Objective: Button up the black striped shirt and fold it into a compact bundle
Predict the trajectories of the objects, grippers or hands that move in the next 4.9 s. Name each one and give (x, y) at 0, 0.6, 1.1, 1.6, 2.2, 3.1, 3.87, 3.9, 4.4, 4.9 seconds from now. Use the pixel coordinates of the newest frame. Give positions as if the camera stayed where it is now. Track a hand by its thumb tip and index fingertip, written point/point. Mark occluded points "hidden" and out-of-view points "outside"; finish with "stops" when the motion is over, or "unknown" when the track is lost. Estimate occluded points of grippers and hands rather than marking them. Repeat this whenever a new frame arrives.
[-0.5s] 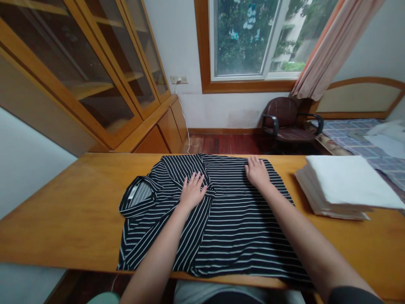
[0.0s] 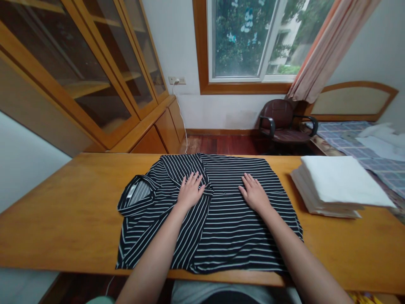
right hand: (240, 187)/(242, 177) (252, 191)/(255, 180) (244, 210)/(247, 195) (250, 185)/(251, 175) (208, 180)/(209, 170) (240, 181)/(241, 170) (264, 185)/(263, 176) (264, 185)/(263, 176) (266, 184)/(265, 176) (268, 190)/(266, 182)

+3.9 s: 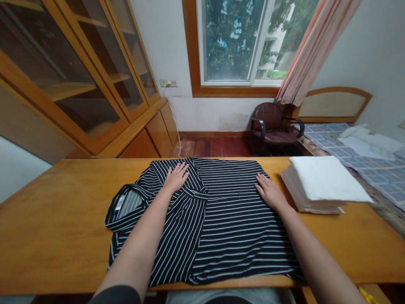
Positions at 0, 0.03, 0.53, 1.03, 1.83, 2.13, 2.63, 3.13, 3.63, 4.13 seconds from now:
black shirt with white stripes: (204, 216) (204, 216) (204, 219) (204, 218) (210, 220) (211, 218) (211, 217) stops
left hand: (188, 172)/(188, 165) (187, 172)/(187, 165) (138, 193)/(133, 185) (129, 211)/(107, 202) (161, 228)/(171, 210) (154, 228)/(158, 210) (157, 181)/(163, 178) (173, 166)/(176, 163) (168, 160)/(168, 160) (159, 193)/(159, 185)
right hand: (256, 186)/(255, 177) (256, 186)/(255, 177) (258, 185)/(257, 178) (259, 191)/(258, 183) (259, 190)/(256, 183) (253, 189)/(248, 182) (186, 223)/(180, 213) (172, 233)/(168, 228) (170, 231)/(173, 227) (207, 215)/(194, 205)

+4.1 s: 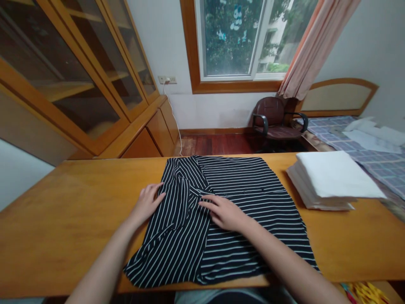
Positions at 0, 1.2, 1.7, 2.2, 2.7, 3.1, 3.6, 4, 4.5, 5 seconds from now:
black shirt with white stripes: (218, 214) (218, 214) (216, 213) (205, 204) (214, 207) (215, 207) (217, 208) (216, 212) (216, 209) (229, 208)
left hand: (164, 192)/(163, 185) (151, 213)/(145, 223) (158, 214)/(154, 210) unknown
right hand: (214, 214)/(200, 204) (270, 201)/(263, 194) (270, 203)/(264, 195) (256, 200)/(251, 192) (225, 206)/(218, 204) (168, 231)/(151, 228) (172, 250)/(158, 249) (174, 258)/(157, 257) (182, 261)/(156, 259) (248, 251)/(222, 249)

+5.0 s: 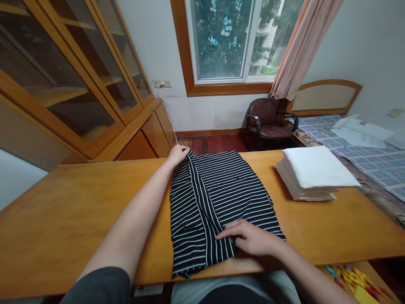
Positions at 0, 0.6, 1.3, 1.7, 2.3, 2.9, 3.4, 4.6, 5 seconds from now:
black shirt with white stripes: (221, 204) (220, 205) (207, 204) (210, 200) (212, 203) (211, 203) (211, 203) (211, 200) (210, 196)
left hand: (188, 151)/(189, 150) (195, 170)/(195, 164) (167, 194)/(163, 195) (172, 195)/(172, 188) (168, 204)/(165, 205) (201, 206)/(203, 193) (177, 197)/(179, 186) (159, 242)/(166, 226) (153, 235)/(167, 218)
right hand: (238, 241)/(214, 241) (226, 222)/(224, 215) (243, 199)/(243, 200) (250, 189)/(249, 189) (264, 194)/(259, 188) (222, 211)/(226, 195) (258, 201)/(261, 189) (260, 228)/(257, 221) (267, 223)/(259, 210)

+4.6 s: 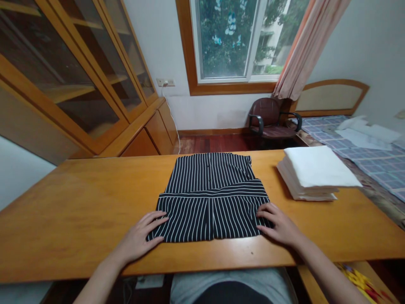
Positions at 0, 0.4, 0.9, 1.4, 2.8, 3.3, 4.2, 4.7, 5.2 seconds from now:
black shirt with white stripes: (212, 197) (211, 193) (212, 193) (210, 205) (213, 198) stops
left hand: (161, 235)/(167, 220) (155, 228)/(168, 213) (151, 223)/(161, 218) (135, 202)/(134, 200) (162, 199)/(158, 190) (156, 192)/(156, 183) (182, 182)/(179, 174) (179, 179)/(182, 174) (197, 184)/(195, 174)
right hand: (259, 226)/(257, 219) (267, 221)/(259, 208) (278, 215)/(267, 210) (284, 190)/(283, 187) (267, 189)/(269, 184) (267, 184)/(266, 178) (253, 180)/(254, 173) (251, 177)/(252, 169) (231, 183)/(233, 174)

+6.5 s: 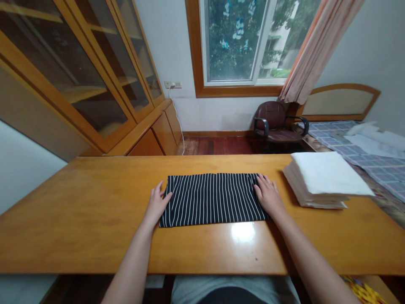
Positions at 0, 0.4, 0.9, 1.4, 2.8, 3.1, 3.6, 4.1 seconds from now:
black shirt with white stripes: (215, 199) (215, 199) (215, 200) (221, 199) (230, 200) stops
left hand: (170, 191)/(161, 181) (173, 201)/(165, 186) (170, 191)/(163, 174) (186, 189)/(193, 170) (207, 178)/(206, 180) (210, 179)/(214, 179) (198, 172)/(203, 171) (201, 186)/(200, 185)
right hand: (256, 186)/(256, 178) (250, 195)/(247, 185) (213, 201)/(210, 187) (200, 195)/(194, 186) (218, 227)/(221, 224) (220, 224)/(216, 218) (209, 223)/(203, 203) (231, 204)/(227, 192)

